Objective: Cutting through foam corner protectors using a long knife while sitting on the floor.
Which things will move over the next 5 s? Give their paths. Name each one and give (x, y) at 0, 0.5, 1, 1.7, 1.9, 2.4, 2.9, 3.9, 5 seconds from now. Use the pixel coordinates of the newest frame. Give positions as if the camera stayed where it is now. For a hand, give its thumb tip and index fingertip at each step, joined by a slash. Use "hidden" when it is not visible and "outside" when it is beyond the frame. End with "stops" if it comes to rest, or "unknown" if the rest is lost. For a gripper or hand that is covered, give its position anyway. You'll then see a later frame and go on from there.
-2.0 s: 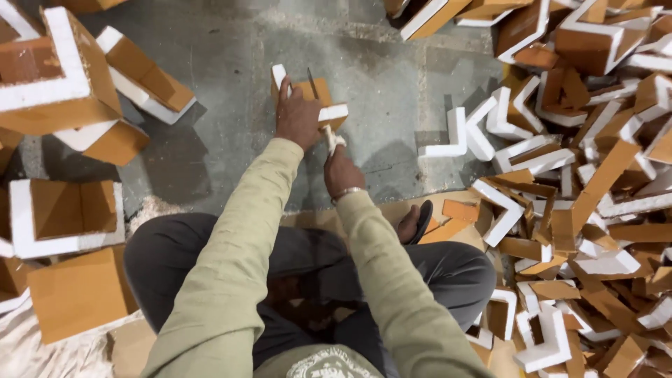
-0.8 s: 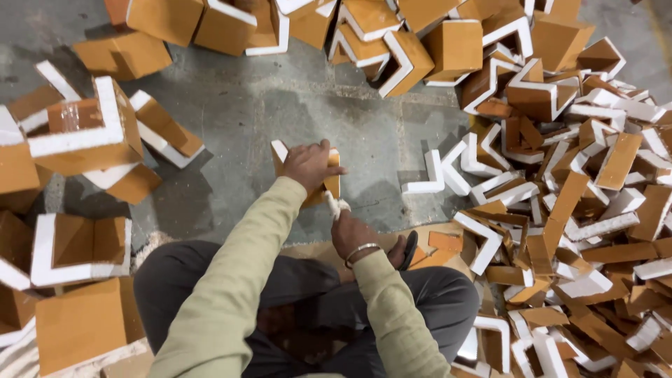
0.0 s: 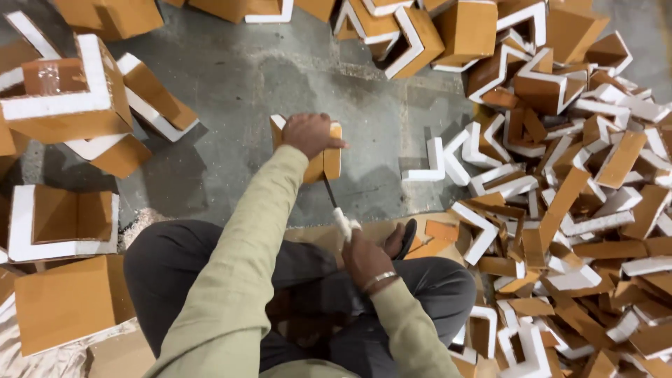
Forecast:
long knife with white wrapped handle: (336, 208) (333, 209) (310, 217) (323, 210) (326, 208) (332, 205) (328, 205) (350, 190) (328, 136)
brown cardboard and white foam corner protector: (307, 150) (311, 150) (328, 140) (418, 203) (318, 162) outside outside outside outside
brown cardboard and white foam corner protector: hidden hidden hidden hidden hidden outside outside outside (306, 52)
left hand: (347, 144)/(321, 125) (347, 140)/(316, 132) (353, 138)/(332, 119) (433, 211)/(409, 186) (353, 142)/(322, 126) outside outside (297, 162)/(295, 146) (318, 217)/(318, 193)
right hand: (345, 244)/(356, 230) (342, 241)/(350, 234) (320, 248)/(325, 246) (315, 250)/(316, 248) (338, 237)/(343, 228) (344, 231)/(352, 227) (341, 232)/(349, 232) (349, 232)/(357, 217) (343, 175)/(350, 161)

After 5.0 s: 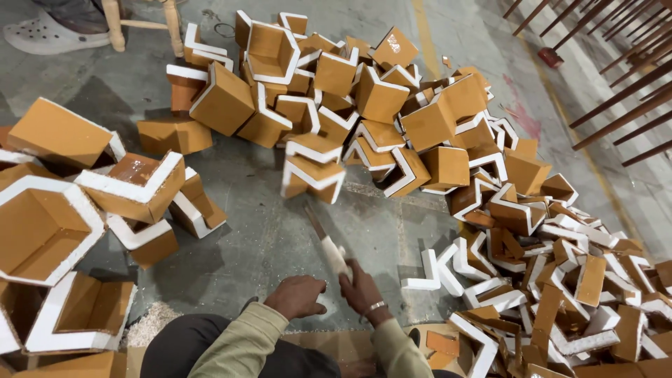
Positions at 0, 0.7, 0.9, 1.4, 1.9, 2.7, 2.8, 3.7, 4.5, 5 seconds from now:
long knife with white wrapped handle: (326, 242) (356, 260) (359, 329) (360, 269) (363, 295) (375, 295) (382, 296) (356, 299) (329, 281) (326, 282)
brown cardboard and white foam corner protector: (313, 181) (332, 210) (341, 235) (339, 247) (329, 253) (290, 248) (297, 245) (304, 263) (308, 269) (307, 270)
brown cardboard and white foam corner protector: (313, 150) (322, 170) stops
left hand: (322, 313)/(320, 291) (309, 280)/(304, 269) (294, 257)/(281, 241) (291, 275)/(280, 262) (298, 272)/(290, 249) (274, 246)/(262, 238) (275, 245)/(268, 232) (298, 268)/(280, 232) (303, 280)/(290, 237) (302, 282)/(288, 238)
right hand: (341, 274)/(344, 262) (362, 303)/(372, 289) (393, 371)/(393, 350) (362, 312)/(371, 298) (369, 337)/(374, 322) (364, 345)/(368, 329) (367, 343)/(371, 328) (351, 337)/(356, 322) (329, 316)/(338, 307) (327, 316)/(336, 310)

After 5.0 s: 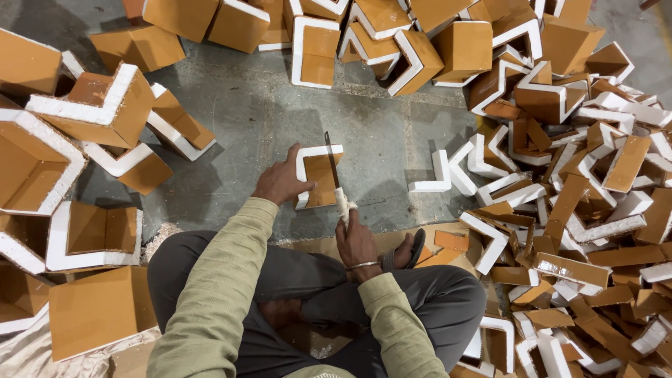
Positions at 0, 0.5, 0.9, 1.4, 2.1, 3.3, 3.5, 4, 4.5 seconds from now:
long knife with white wrapped handle: (338, 189) (336, 189) (334, 191) (330, 182) (332, 188) (326, 185) (325, 188) (328, 196) (328, 204)
left hand: (313, 189)/(296, 143) (314, 189)/(297, 143) (315, 158)/(310, 141) (308, 154)/(309, 156) (306, 155)/(309, 155) (311, 160)/(308, 153) (308, 158)/(309, 154) (307, 161)/(309, 156) (306, 155)/(308, 154)
right hand: (340, 222)/(349, 215) (338, 223)/(348, 212) (336, 225)/(346, 215) (332, 215)/(343, 203) (337, 219)/(347, 210) (331, 211)/(339, 204) (332, 212)/(339, 208) (334, 222)/(342, 217) (332, 232)/(341, 224)

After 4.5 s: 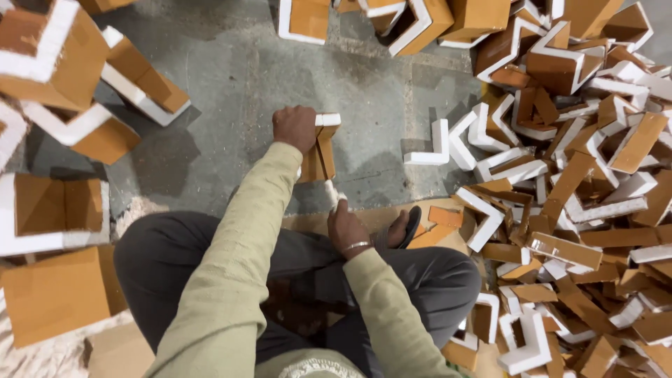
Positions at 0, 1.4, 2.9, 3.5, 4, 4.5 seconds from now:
long knife with white wrapped handle: (328, 182) (333, 190) (329, 160) (324, 156) (327, 162) (328, 184)
brown cardboard and white foam corner protector: (316, 147) (315, 134) (307, 137) (302, 135) stops
left hand: (306, 128)/(307, 127) (302, 108)/(286, 84) (312, 150)/(310, 152) (309, 145)/(308, 149) stops
right hand: (331, 212)/(341, 203) (336, 222)/(346, 211) (334, 189)/(342, 187) (330, 185)/(339, 176) (333, 193)/(340, 190) (331, 214)/(340, 207)

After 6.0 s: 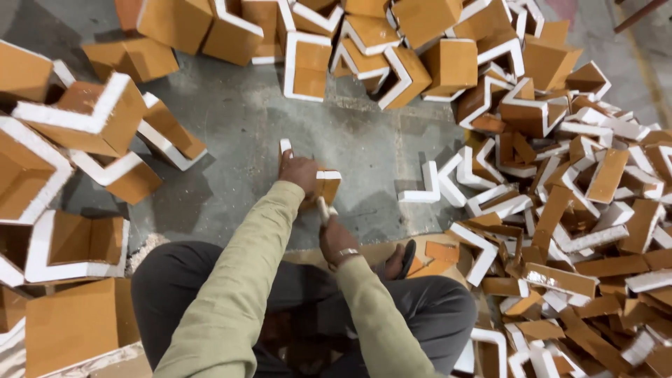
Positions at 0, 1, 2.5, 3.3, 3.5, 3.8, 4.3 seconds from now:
long knife with white wrapped handle: (320, 200) (324, 201) (299, 249) (310, 238) (313, 233) (314, 232) (325, 237)
brown cardboard and white foam corner protector: (310, 176) (304, 171) (422, 204) (240, 166) (97, 154) outside outside
left hand: (313, 174)/(309, 171) (346, 172)/(318, 164) (462, 211)/(436, 185) (254, 156)/(211, 141) (115, 167)/(55, 164) outside outside
right hand: (324, 223)/(332, 213) (332, 234)/(335, 231) (307, 262)/(299, 250) (325, 262)/(328, 242) (327, 255)/(332, 240) (330, 255)/(336, 253) (337, 262)/(345, 251)

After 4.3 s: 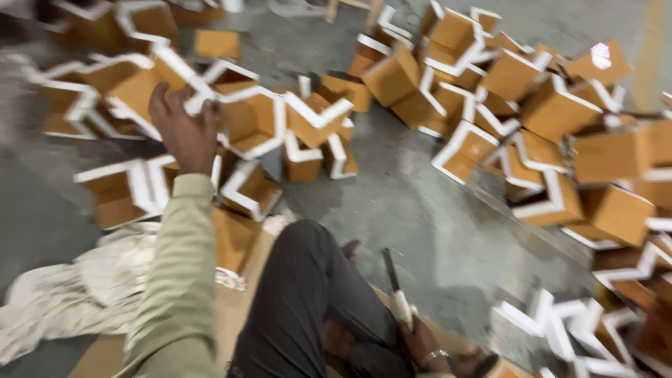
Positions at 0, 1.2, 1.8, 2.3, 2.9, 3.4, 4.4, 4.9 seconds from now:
long knife with white wrapped handle: (398, 292) (446, 168) (405, 267) (405, 274) (456, 258) (448, 253) (412, 239) (407, 239)
brown cardboard and white foam corner protector: (464, 151) (449, 131) (424, 217) (420, 217) (398, 222) stops
left hand: (207, 102)/(183, 97) (402, 245)/(400, 229) (412, 225)/(401, 199) (404, 209)/(396, 195) (401, 205)/(404, 192) (395, 213)/(389, 187) stops
right hand: (401, 319)/(409, 315) (440, 186)/(445, 187) (397, 300)/(410, 296) (392, 311)/(403, 304) (436, 292)/(445, 284) (430, 285)/(441, 280) (400, 268)/(417, 263) (397, 268)/(411, 264)

